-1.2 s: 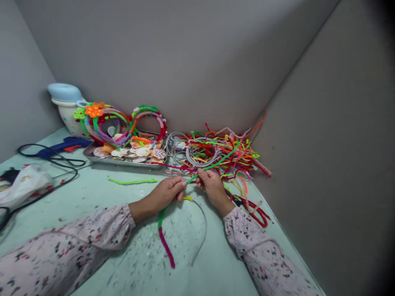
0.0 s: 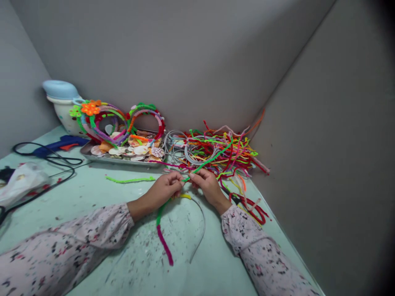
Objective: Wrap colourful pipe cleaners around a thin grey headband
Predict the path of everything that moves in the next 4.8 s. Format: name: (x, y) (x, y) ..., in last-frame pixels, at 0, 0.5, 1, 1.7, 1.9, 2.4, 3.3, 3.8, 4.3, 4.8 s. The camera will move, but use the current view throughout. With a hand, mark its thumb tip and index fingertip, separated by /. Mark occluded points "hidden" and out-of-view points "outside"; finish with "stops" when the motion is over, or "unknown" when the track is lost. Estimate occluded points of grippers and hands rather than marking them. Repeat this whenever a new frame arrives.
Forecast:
green pipe cleaner: (210, 160) (220, 177) (216, 163) (214, 161) (215, 162) (214, 166) (217, 166) (213, 163) (213, 164) (211, 161)
right hand: (190, 175)/(191, 179) (189, 178)/(190, 179) (191, 174)/(193, 180) (189, 175)/(193, 181) (190, 174)/(192, 180) (192, 175)/(192, 176) (191, 172)/(189, 178) (190, 172)/(191, 180) (191, 173)/(191, 180) (197, 169)/(195, 177)

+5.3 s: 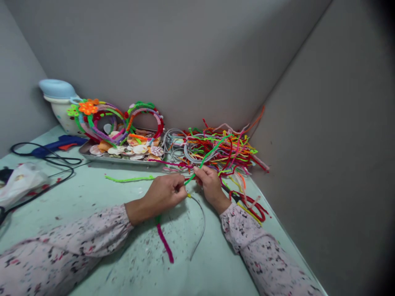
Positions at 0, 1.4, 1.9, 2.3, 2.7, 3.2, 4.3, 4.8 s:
green pipe cleaner: (206, 160) (211, 158) (208, 160) (211, 160) (210, 162) (211, 163) (216, 159) (215, 158)
left hand: (181, 188)/(178, 193) (187, 181)/(180, 190) (181, 186)/(180, 191) (187, 182)/(182, 190) (184, 182)/(184, 188) (182, 179)/(185, 179) (182, 179)/(183, 180) (181, 179)/(179, 185)
right hand: (196, 168)/(200, 180) (197, 167)/(198, 178) (195, 168)/(197, 177) (194, 169)/(195, 179) (207, 161)/(203, 165) (209, 160)/(209, 171) (219, 152)/(218, 160) (235, 147)/(234, 149)

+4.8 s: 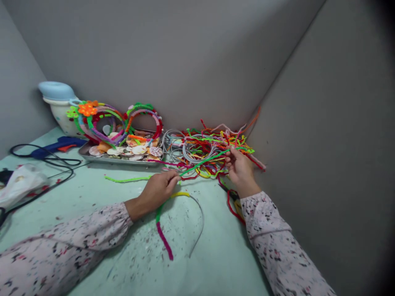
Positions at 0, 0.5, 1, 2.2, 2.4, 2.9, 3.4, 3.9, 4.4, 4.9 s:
right hand: (231, 147)/(230, 149) (233, 148)/(234, 152) (243, 147)/(244, 151) (250, 147)/(249, 153) (248, 148)/(248, 153) (253, 148)/(253, 153) (246, 148)/(249, 153) (242, 148)/(244, 144) (243, 146)/(245, 145) (251, 145)/(252, 148)

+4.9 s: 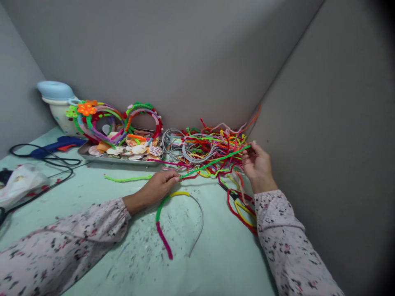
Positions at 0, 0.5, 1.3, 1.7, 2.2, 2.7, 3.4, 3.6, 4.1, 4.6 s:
green pipe cleaner: (215, 161) (222, 168) (219, 165) (210, 158) (209, 160) (210, 164) (225, 164) (225, 163) (219, 161) (212, 160)
thin grey headband partly wrapped in magenta, green and yellow: (182, 193) (182, 193) (182, 193) (182, 193) (182, 193) (182, 193) (184, 193) (185, 190) (184, 185) (184, 185)
left hand: (179, 178)/(179, 185) (183, 183)/(184, 189) (182, 182)/(179, 189) (183, 177)/(183, 183) (181, 178)/(182, 184) (181, 178)/(179, 185) (185, 196)/(187, 193) (184, 191)/(186, 192) (184, 184)/(184, 183) (185, 186)/(187, 189)
right hand: (251, 143)/(252, 145) (256, 150)/(259, 153) (258, 145)/(259, 150) (201, 162)/(197, 162) (188, 171)/(188, 176) (184, 178)/(184, 178) (193, 172)/(192, 174) (194, 172)/(193, 176) (189, 177)/(190, 182) (186, 180)/(188, 184)

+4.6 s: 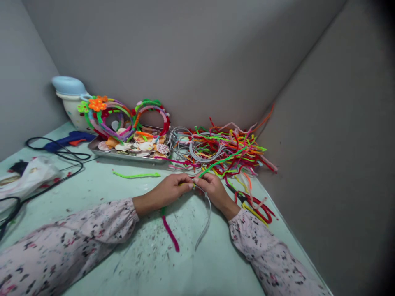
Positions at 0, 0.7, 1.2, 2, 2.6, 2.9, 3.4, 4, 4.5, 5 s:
green pipe cleaner: (222, 160) (228, 153) (228, 151) (216, 156) (223, 149) (221, 147) (215, 152) stops

